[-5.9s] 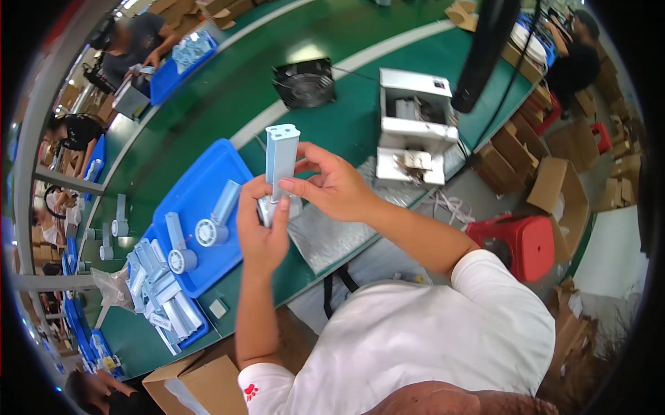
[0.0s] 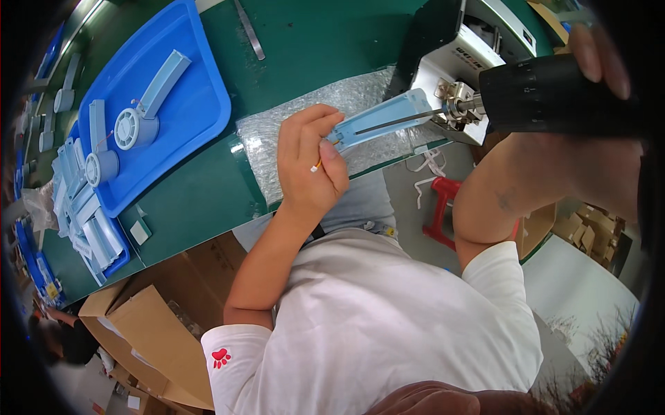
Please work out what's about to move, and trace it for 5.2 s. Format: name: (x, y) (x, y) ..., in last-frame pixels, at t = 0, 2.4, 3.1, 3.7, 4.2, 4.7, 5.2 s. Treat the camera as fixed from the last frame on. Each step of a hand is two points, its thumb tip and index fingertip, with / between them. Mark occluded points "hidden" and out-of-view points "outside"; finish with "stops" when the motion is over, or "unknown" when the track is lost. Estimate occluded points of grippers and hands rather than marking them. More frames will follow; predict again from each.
black electric screwdriver: (561, 95) (602, 161) (555, 91) (537, 74) (528, 65) (533, 71) (544, 66)
light blue handheld fan: (359, 132) hidden outside hidden hidden hidden hidden
light blue handheld fan: (148, 107) (148, 107) (340, 114) (356, 121) (363, 124) stops
left hand: (328, 139)/(337, 117) (151, 98)/(129, 75) (311, 122)/(316, 103) (322, 128)/(335, 115) (322, 127)/(337, 115) (324, 129)/(338, 115) (328, 127)/(339, 111)

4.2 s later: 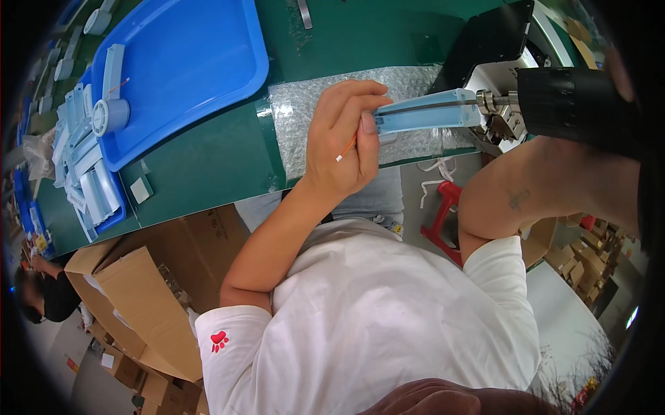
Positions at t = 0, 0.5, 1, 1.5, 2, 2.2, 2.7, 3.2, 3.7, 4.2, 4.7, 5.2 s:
black electric screwdriver: (577, 106) (580, 113) (590, 112) (607, 149) (593, 169) (589, 156) (580, 161) hidden (637, 203) (605, 218) (584, 148) (587, 155)
light blue handheld fan: (405, 116) (409, 120) (408, 115) (395, 110) (406, 126) (412, 128) (413, 130) (400, 114) (389, 112) (403, 121) (409, 127) (412, 129)
left hand: (365, 110)/(380, 102) (367, 112)/(382, 101) (371, 112)/(383, 97) (364, 117)/(376, 96) (366, 121)/(384, 106) (370, 119)/(389, 107) (372, 122)/(388, 108) (367, 115)/(380, 103) (361, 115)/(375, 101) (370, 120)/(384, 105) stops

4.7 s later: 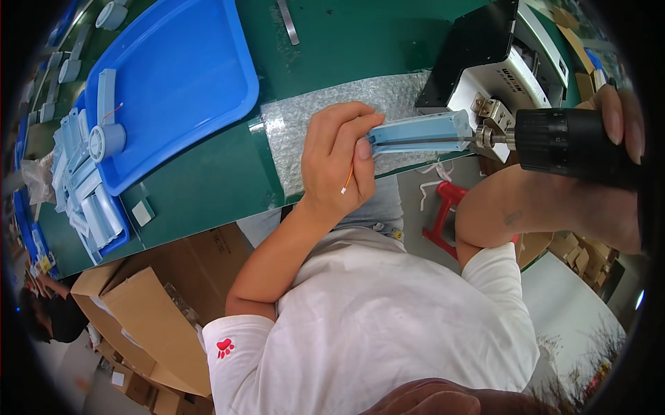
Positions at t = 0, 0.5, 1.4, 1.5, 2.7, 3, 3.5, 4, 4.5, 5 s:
black electric screwdriver: (577, 143) (580, 150) (604, 186) (614, 202) (585, 146) (580, 140) (591, 141) hidden (625, 167) (636, 194)
light blue handheld fan: (400, 136) (404, 138) (380, 126) (379, 121) (403, 132) (404, 131) (401, 126) outside outside outside
light blue handheld fan: (112, 13) (112, 13) (112, 13) (112, 13) (112, 13) (112, 13) (112, 13) (112, 13) (112, 13) outside
left hand: (360, 135)/(375, 117) (361, 136)/(376, 117) (351, 129)/(364, 112) (348, 128)/(361, 110) (358, 131)/(375, 116) (358, 131)/(374, 116) (360, 126)/(375, 117) outside unknown

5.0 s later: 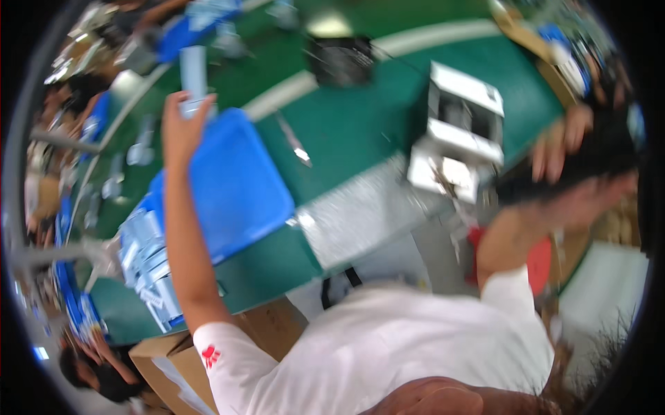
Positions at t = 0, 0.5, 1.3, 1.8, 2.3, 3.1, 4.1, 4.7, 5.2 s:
black electric screwdriver: (572, 164) (538, 151) (482, 144) (484, 157) (492, 149) (478, 163) (531, 187) (493, 162) (490, 175)
light blue handheld fan: (194, 91) (347, 206) (369, 212) (374, 215) (374, 213) (373, 216) (365, 210) (375, 213) (373, 216)
left hand: (212, 101)/(192, 100) (326, 216)/(334, 211) (351, 219)/(357, 207) (346, 221)/(357, 208) (347, 222)/(358, 208) (347, 223)/(356, 210) (343, 220)/(352, 206) (349, 220)/(357, 208) (342, 224)/(355, 209)

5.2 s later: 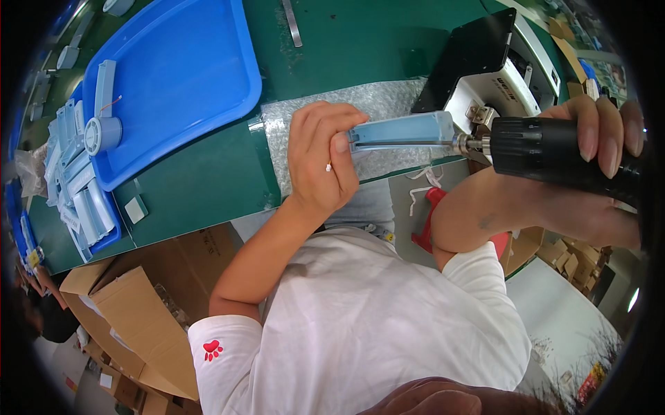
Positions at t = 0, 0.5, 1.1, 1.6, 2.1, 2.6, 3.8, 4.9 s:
black electric screwdriver: (566, 153) (602, 191) (595, 180) (569, 133) (570, 134) (577, 146) (622, 178) hidden
light blue handheld fan: (387, 134) (358, 111) (369, 122) (392, 131) (394, 133) (387, 126) outside hidden
light blue handheld fan: (118, 5) (118, 5) (118, 5) (118, 5) (118, 5) (118, 5) outside (396, 144)
left hand: (340, 130)/(358, 117) (323, 119)/(341, 102) (334, 128)/(350, 111) (349, 129)/(364, 117) (348, 127)/(364, 116) (349, 126)/(364, 116) outside (348, 137)/(360, 123)

